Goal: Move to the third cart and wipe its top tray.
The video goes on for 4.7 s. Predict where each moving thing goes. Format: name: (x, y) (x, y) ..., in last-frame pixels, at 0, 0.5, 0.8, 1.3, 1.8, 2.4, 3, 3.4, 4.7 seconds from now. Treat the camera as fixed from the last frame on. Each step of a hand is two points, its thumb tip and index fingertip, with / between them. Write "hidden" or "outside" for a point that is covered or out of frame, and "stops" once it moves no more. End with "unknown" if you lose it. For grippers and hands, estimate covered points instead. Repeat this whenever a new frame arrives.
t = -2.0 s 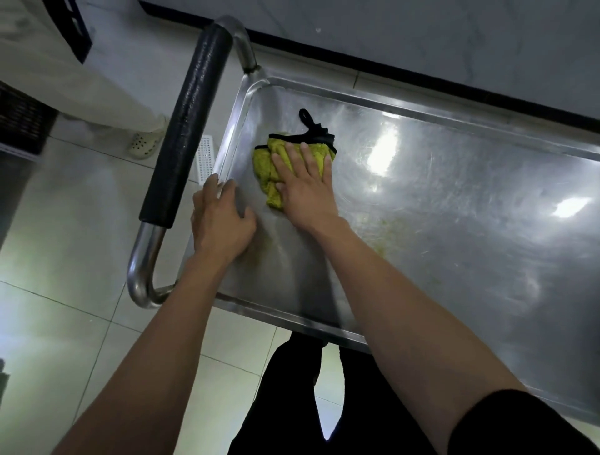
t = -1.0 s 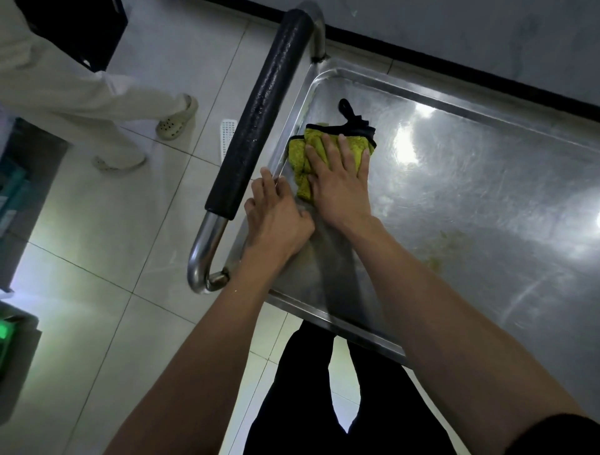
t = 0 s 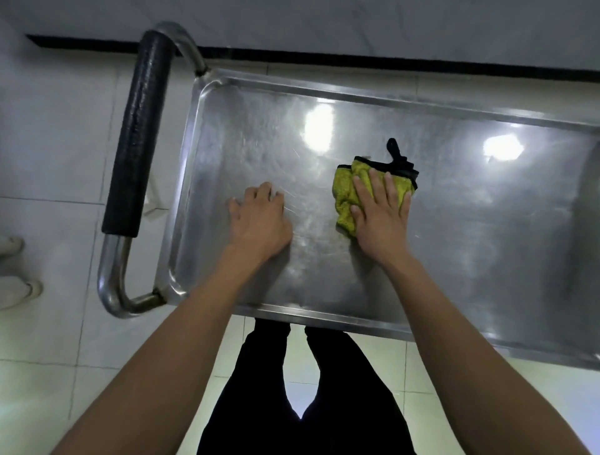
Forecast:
yellow-green cleaning cloth with black trim: (374, 190) (316, 184) (350, 197) (395, 216) (295, 214) (241, 211) (430, 243) (434, 249) (165, 235)
left hand: (281, 220)/(276, 201) (272, 218)/(277, 204) (278, 221)/(279, 196) (278, 224)/(275, 200) (203, 253)/(194, 232) (207, 260)/(183, 225) (324, 264)/(316, 243) (335, 274)/(332, 254) (134, 277)/(122, 248)
right hand: (357, 204)/(360, 177) (299, 203)/(300, 175) (335, 210)/(337, 181) (376, 231)/(380, 201) (279, 236)/(277, 206) (229, 231)/(225, 204) (413, 255)/(416, 229) (413, 263)/(416, 236) (146, 268)/(151, 234)

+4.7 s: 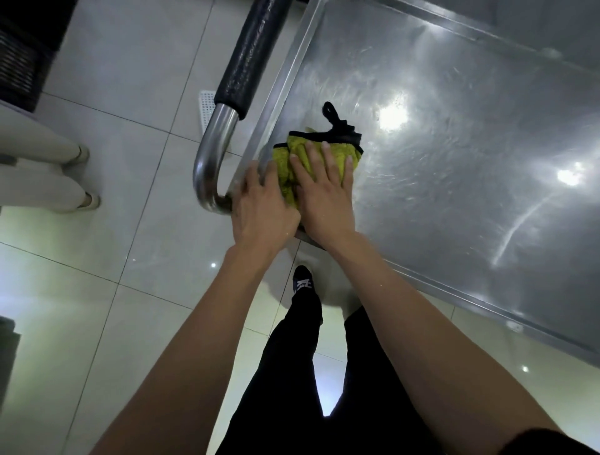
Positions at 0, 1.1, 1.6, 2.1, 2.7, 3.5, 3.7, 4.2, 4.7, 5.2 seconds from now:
yellow-green cleaning cloth with black trim: (318, 163) (497, 238) (576, 295) (510, 273) (368, 207) (299, 183) (279, 182) (272, 180) (284, 158) (310, 114)
left hand: (283, 197)/(272, 165) (430, 239)/(423, 223) (478, 264)/(474, 241) (411, 271)/(412, 260) (313, 265)/(324, 243) (295, 248)/(298, 238) (296, 250)/(300, 237) (300, 241)/(298, 235) (312, 212)/(304, 222) (334, 171)/(318, 180)
right hand: (295, 192)/(297, 160) (476, 250)/(483, 219) (552, 309)/(558, 278) (485, 287)/(491, 258) (351, 229)/(348, 198) (301, 207)/(282, 189) (292, 202)/(265, 194) (280, 194)/(255, 190) (286, 176)/(265, 167) (315, 132)/(293, 122)

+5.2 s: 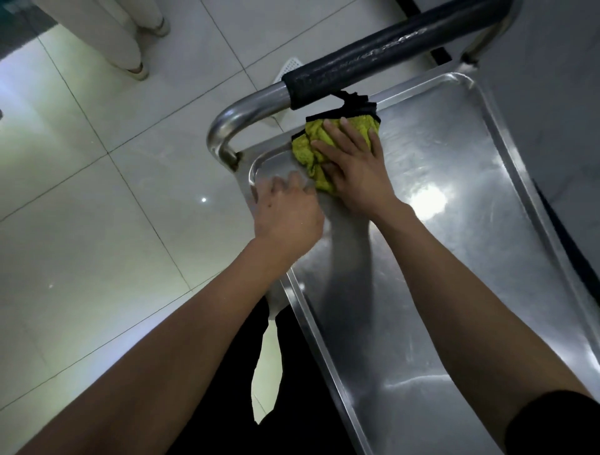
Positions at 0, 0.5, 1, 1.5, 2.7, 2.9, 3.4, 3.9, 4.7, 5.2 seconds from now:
yellow-green cleaning cloth with black trim: (335, 145) (465, 106) (394, 145) (339, 209) (468, 158) (493, 151) (415, 228) (320, 294) (442, 232) (492, 219)
left hand: (313, 205)/(299, 201) (335, 204)/(316, 200) (320, 212)/(315, 202) (280, 256)/(279, 236) (361, 248)/(352, 239) (361, 250)/(354, 236) (337, 275)/(335, 252) (263, 324)/(273, 292) (340, 314)/(345, 305) (346, 320)/(348, 302)
right hand: (327, 163)/(318, 141) (453, 118)/(448, 95) (377, 166)/(370, 145) (322, 225)/(318, 200) (452, 168)/(452, 142) (475, 158)/(477, 133) (397, 239)/(397, 214) (299, 311)/(296, 283) (424, 243)/(424, 216) (468, 227)/(475, 203)

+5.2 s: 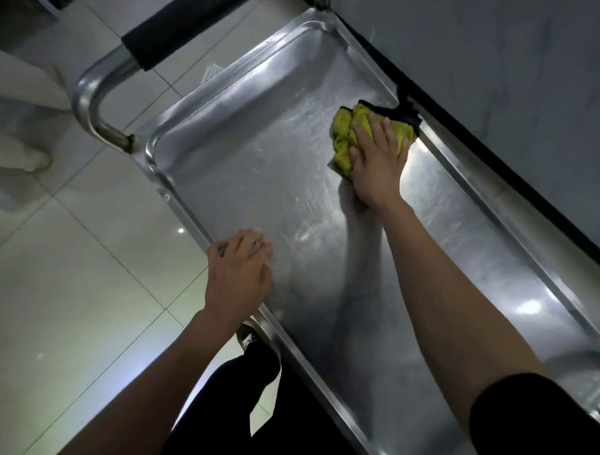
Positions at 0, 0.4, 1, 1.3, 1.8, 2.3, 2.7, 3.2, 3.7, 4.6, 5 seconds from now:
yellow-green cleaning cloth with black trim: (373, 136) (314, 247) (324, 289) (379, 231) (435, 176) (337, 307) (334, 337) (446, 258) (453, 254) (384, 363) (484, 298)
left hand: (262, 261)/(266, 248) (256, 266)/(264, 249) (265, 266)/(261, 254) (319, 248)/(324, 237) (318, 245)/(322, 238) (310, 253)/(328, 234) (356, 263)/(369, 258) (368, 269)/(371, 262) (362, 268)/(376, 258) (375, 295)/(376, 290) (410, 282)/(409, 282)
right hand: (354, 149)/(357, 127) (297, 262)/(296, 236) (306, 299)/(309, 271) (360, 240)/(367, 215) (411, 178)/(422, 158) (317, 303)/(338, 284) (314, 333)/(337, 315) (425, 254)/(444, 235) (430, 252)/(449, 231) (362, 359)/(384, 338) (462, 296)/(480, 276)

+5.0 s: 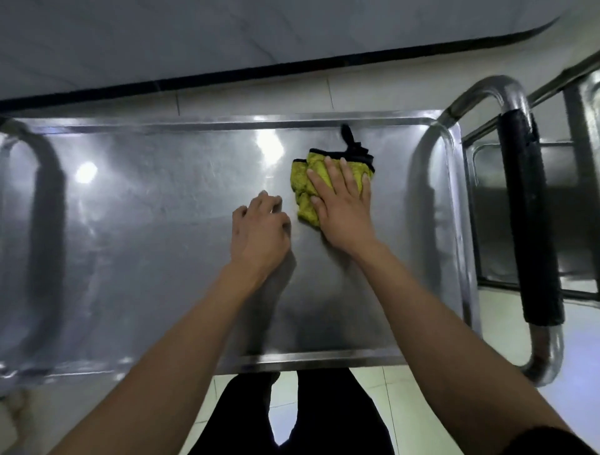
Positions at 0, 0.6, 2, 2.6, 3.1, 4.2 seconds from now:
yellow-green cleaning cloth with black trim: (331, 181) (332, 173) (376, 148) (395, 233) (419, 321) (438, 180)
left hand: (280, 227)/(283, 226) (279, 230)/(281, 220) (328, 212)/(325, 208) (332, 225)/(327, 200) (361, 267)/(361, 245) (370, 247)/(367, 245)
right hand: (317, 196)/(314, 170) (316, 190)/(312, 162) (359, 160)/(360, 132) (377, 250)/(379, 218) (399, 333)/(404, 300) (415, 191)/(424, 163)

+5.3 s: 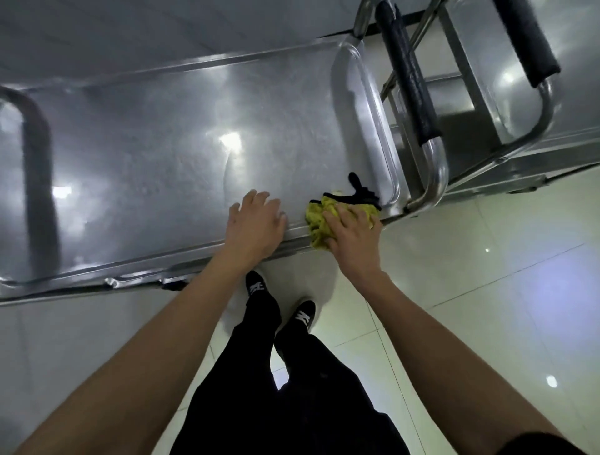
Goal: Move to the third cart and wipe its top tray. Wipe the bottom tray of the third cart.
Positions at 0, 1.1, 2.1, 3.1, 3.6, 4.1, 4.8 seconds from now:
yellow-green cleaning cloth with black trim: (342, 216) (259, 366) (264, 254) (246, 242) (267, 236) (319, 222) (303, 224)
left hand: (281, 213)/(275, 203) (200, 394)/(201, 370) (236, 270)/(236, 257) (230, 265)/(232, 260) (249, 258)/(250, 255) (281, 242)/(275, 246) (266, 248)/(266, 245)
right hand: (329, 240)/(328, 214) (270, 381)/(252, 356) (261, 257)/(257, 242) (240, 251)/(235, 237) (263, 243)/(256, 230) (313, 227)/(309, 215) (294, 231)/(291, 215)

